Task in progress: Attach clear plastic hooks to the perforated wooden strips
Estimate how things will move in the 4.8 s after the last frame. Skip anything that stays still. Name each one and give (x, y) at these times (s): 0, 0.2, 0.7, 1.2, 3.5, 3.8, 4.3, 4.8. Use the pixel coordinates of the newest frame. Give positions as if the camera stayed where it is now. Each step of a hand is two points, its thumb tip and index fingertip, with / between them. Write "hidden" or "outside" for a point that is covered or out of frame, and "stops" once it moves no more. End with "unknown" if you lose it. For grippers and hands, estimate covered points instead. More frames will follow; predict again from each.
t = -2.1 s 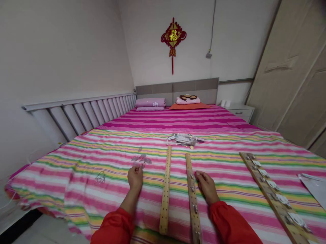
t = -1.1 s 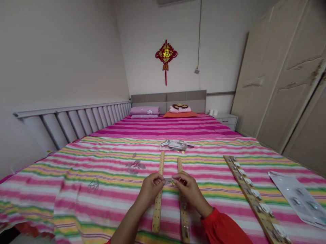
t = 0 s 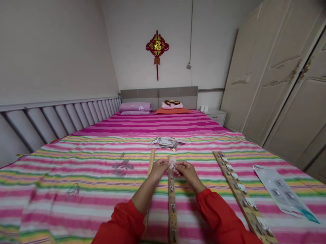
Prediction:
clear plastic hook: hidden hidden hidden hidden (121, 170) (122, 173) (123, 176) (124, 177)
left hand: (172, 163)/(170, 162) (172, 162)/(170, 161) (169, 165)/(169, 164) (169, 167)/(168, 165) (123, 173)/(124, 170) (124, 174)/(126, 174) (125, 178)/(127, 177) (126, 180)/(128, 177)
right hand: (174, 165)/(176, 165) (174, 162)/(176, 163) (172, 164)/(174, 166) (173, 165)/(174, 167) (177, 171)/(177, 169) (177, 171)/(177, 171) (176, 174)/(171, 170) (175, 175)/(169, 172)

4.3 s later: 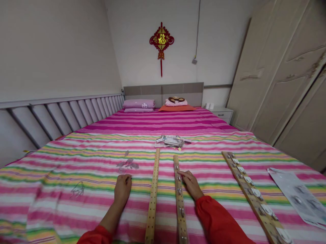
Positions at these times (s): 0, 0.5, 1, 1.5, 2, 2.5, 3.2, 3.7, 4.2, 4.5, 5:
clear plastic hook: (127, 176) (129, 176) (129, 177) (131, 176) (170, 184) (178, 184) (179, 167) (177, 157) stops
left hand: (129, 178)/(131, 176) (130, 180)/(132, 177) (131, 179)/(132, 177) (135, 177)/(136, 176) (170, 192)/(176, 191) (171, 187)/(172, 184) (178, 166)/(175, 167) (174, 157)/(174, 157) (174, 158)/(174, 159) (173, 160)/(173, 159) (174, 160)/(176, 157)

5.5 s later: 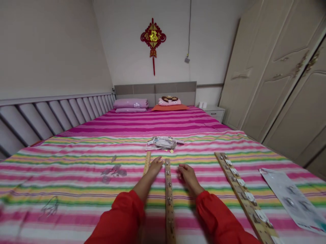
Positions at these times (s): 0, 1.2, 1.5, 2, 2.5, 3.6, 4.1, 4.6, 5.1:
clear plastic hook: (168, 172) (168, 172) (168, 172) (174, 169) (220, 167) (219, 171) stops
clear plastic hook: (167, 163) (167, 163) (167, 163) (171, 159) (217, 158) (214, 162) stops
perforated wooden strip: (169, 199) (171, 197) (171, 197) (183, 196) (229, 195) stops
light perforated wooden strip: (147, 168) (147, 168) (147, 168) (147, 168) (147, 168) (147, 168) (143, 196) (150, 203) (162, 214)
left hand: (164, 160)/(163, 155) (123, 201)/(126, 197) (123, 200)/(126, 197) (125, 199)/(126, 197) (124, 200)/(126, 197) (124, 202)/(127, 199) stops
right hand: (177, 164)/(178, 165) outside outside outside outside outside outside unknown

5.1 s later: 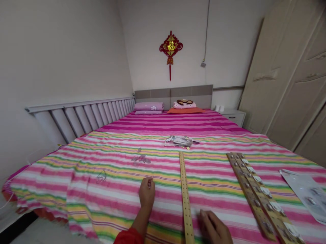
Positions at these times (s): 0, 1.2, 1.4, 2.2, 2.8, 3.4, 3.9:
clear plastic hook: hidden (141, 159) (141, 158) (158, 173) (163, 177) stops
left hand: (151, 180)/(153, 180) (143, 161)/(142, 161) (143, 161)/(143, 162) (156, 174)/(156, 179) (160, 181)/(162, 182) (161, 182)/(162, 180) (160, 181)/(160, 179)

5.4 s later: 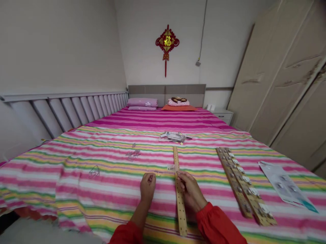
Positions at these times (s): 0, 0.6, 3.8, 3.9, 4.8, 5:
clear plastic hook: (171, 168) (180, 182) (176, 150) stops
left hand: (154, 175)/(155, 177) (177, 188)/(174, 188) unknown
right hand: (178, 172)/(178, 174) (183, 186)/(183, 187) (179, 152)/(178, 153) (181, 152)/(180, 154) (183, 184)/(182, 186) (184, 184)/(183, 187)

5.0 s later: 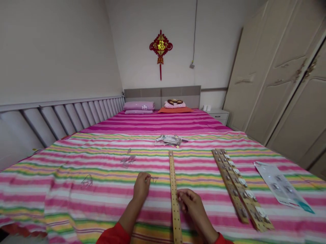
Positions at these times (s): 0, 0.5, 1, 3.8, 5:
clear plastic hook: (153, 180) (164, 184) (169, 183) (172, 163) (171, 162)
left hand: (149, 177)/(152, 178) (156, 182)/(160, 182) (163, 180)/(167, 178) (171, 161)/(169, 162) (129, 165)/(127, 167)
right hand: (178, 191)/(177, 194) (172, 182)/(167, 178) (174, 183)/(172, 183) (175, 163)/(171, 162) (180, 174)/(180, 175)

